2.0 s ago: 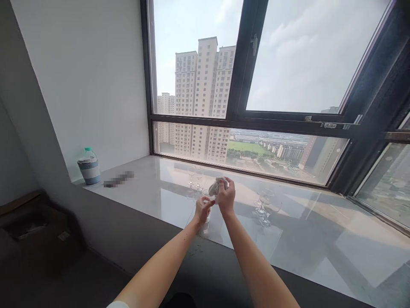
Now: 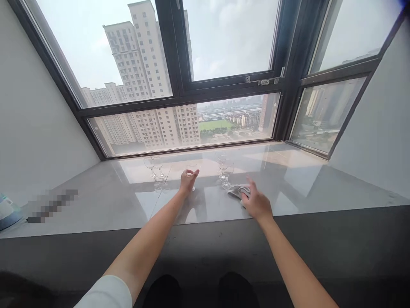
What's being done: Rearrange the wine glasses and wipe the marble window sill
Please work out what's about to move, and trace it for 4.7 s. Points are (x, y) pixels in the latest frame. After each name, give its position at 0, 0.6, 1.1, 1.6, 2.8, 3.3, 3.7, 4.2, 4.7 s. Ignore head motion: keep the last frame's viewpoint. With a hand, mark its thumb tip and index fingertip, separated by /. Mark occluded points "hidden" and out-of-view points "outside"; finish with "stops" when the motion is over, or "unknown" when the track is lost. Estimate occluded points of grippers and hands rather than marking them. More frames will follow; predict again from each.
grey cleaning cloth: (239, 192) (243, 189) (244, 190) (243, 190) (246, 193) stops
clear wine glass: (190, 170) (206, 160) (206, 160) (205, 162) (206, 168) stops
clear wine glass: (151, 166) (151, 166) (151, 166) (151, 166) (151, 166) (151, 167) (152, 166) (164, 174) (174, 190)
left hand: (199, 170)/(193, 173) (212, 159)/(208, 162) (210, 155)/(207, 160) (211, 156)/(207, 161) (187, 177)/(178, 175) (162, 176)/(157, 175) (165, 168)/(164, 169) (173, 171)/(171, 170) (182, 193)/(179, 195)
right hand: (244, 192)/(249, 177) (244, 189)/(250, 180) (247, 188)/(251, 182) (248, 188)/(251, 183) (251, 188)/(252, 186) stops

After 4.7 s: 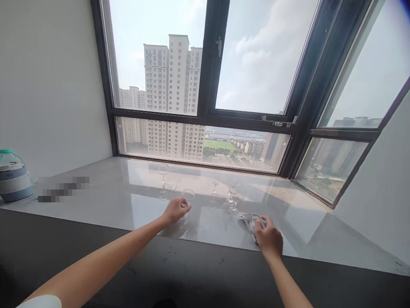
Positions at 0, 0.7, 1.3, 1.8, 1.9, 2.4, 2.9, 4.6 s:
grey cleaning cloth: (253, 224) (253, 224) (251, 221) (252, 223) (251, 223) (250, 221) (224, 219) (174, 191)
clear wine glass: (187, 202) (180, 202) (179, 199) (180, 201) (180, 200) (180, 201) (181, 201) (176, 202)
left hand: (190, 207)/(186, 208) (184, 212)/(182, 213) (182, 209)/(180, 210) (183, 210)/(181, 210) stops
right hand: (259, 220)/(261, 219) (259, 220)/(260, 219) (257, 218)/(258, 218) (257, 219)/(259, 219) (257, 219)/(259, 219) (254, 219)/(266, 213) (234, 224)/(230, 210) (159, 197)/(177, 179)

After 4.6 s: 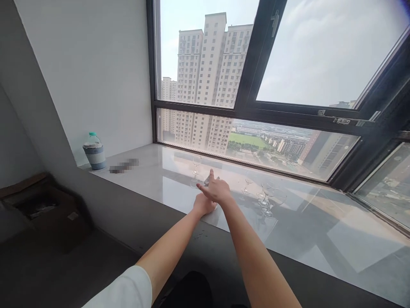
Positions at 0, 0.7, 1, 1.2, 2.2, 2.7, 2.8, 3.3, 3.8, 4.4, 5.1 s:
grey cleaning cloth: (209, 181) (209, 183) (210, 182) (212, 182) (228, 189) (211, 195) (213, 196) (264, 216) (293, 234) (295, 232) (298, 234)
clear wine glass: (209, 191) (209, 191) (209, 190) (210, 189) (198, 183) (194, 184) (195, 184) (198, 182) (202, 180) (209, 181) (248, 186)
right hand: (197, 184)/(211, 171) (208, 184)/(211, 170) (210, 183)/(213, 171) (212, 181)/(219, 171) (229, 187)/(239, 182) (210, 193)/(219, 187) (214, 195)/(221, 187) (261, 219)/(269, 217) (289, 231)/(300, 219) (285, 219)/(295, 219) (290, 226)/(300, 220)

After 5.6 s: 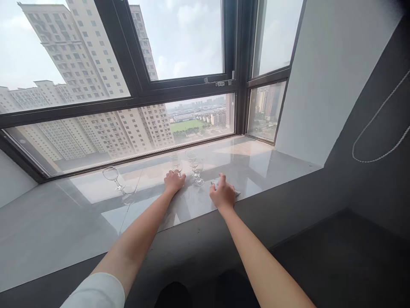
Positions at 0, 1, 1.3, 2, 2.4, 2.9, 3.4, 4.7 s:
clear wine glass: (113, 178) (113, 178) (113, 178) (120, 181) (137, 189) (130, 210) (129, 208) (131, 201)
left hand: (183, 174)/(178, 172) (170, 178)/(166, 176) (122, 194)/(120, 194) (132, 190)/(133, 190) (149, 206)/(151, 205) (149, 219)/(150, 222) (148, 219)/(148, 220) (157, 218)/(153, 202)

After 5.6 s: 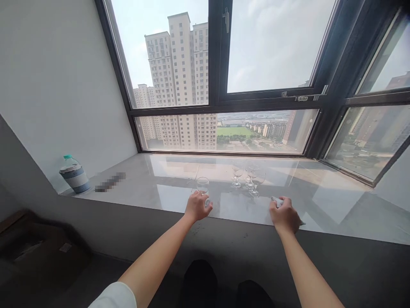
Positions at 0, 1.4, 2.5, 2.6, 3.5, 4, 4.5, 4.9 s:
grey cleaning cloth: (281, 206) (207, 170) (200, 176) (200, 176) hidden hidden (198, 181) (198, 181)
left hand: (211, 203)/(209, 199) (205, 202)/(209, 204) (208, 202)/(212, 189) (209, 203)/(212, 189) (207, 202)/(210, 201) (207, 202)/(208, 204) (207, 201)/(211, 197) (207, 202)/(211, 195)
right hand: (275, 201)/(281, 199) (206, 163)/(209, 158) (191, 184)/(194, 166) (190, 187)/(193, 166) (188, 183)/(196, 169) (186, 182)/(195, 173) (191, 179)/(196, 170) (194, 178)/(197, 170)

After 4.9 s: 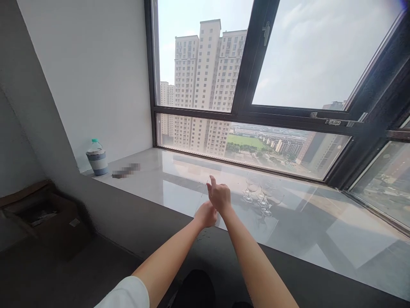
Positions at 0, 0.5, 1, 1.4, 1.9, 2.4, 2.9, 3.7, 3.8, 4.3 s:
grey cleaning cloth: (212, 188) (212, 189) (213, 195) (213, 194) (216, 194) (218, 184) (221, 203) (266, 234) (274, 231) (280, 229)
clear wine glass: (213, 198) (211, 194) (213, 197) (214, 197) (215, 198) (216, 197) (201, 191) (199, 190) (199, 190) (204, 188)
left hand: (216, 210)/(222, 204) (217, 212)/(221, 204) (217, 211)/(220, 209) (214, 211)/(215, 214) (214, 212)/(216, 215) (214, 213)/(218, 216) (210, 200)/(214, 200) stops
right hand: (209, 184)/(211, 177) (210, 188)/(213, 178) (209, 182)/(207, 178) (211, 178)/(208, 179) (215, 178)/(214, 173) (223, 167)/(223, 161) (226, 191)/(228, 190) (259, 227)/(266, 215) (270, 227)/(280, 218) (277, 222)/(291, 218)

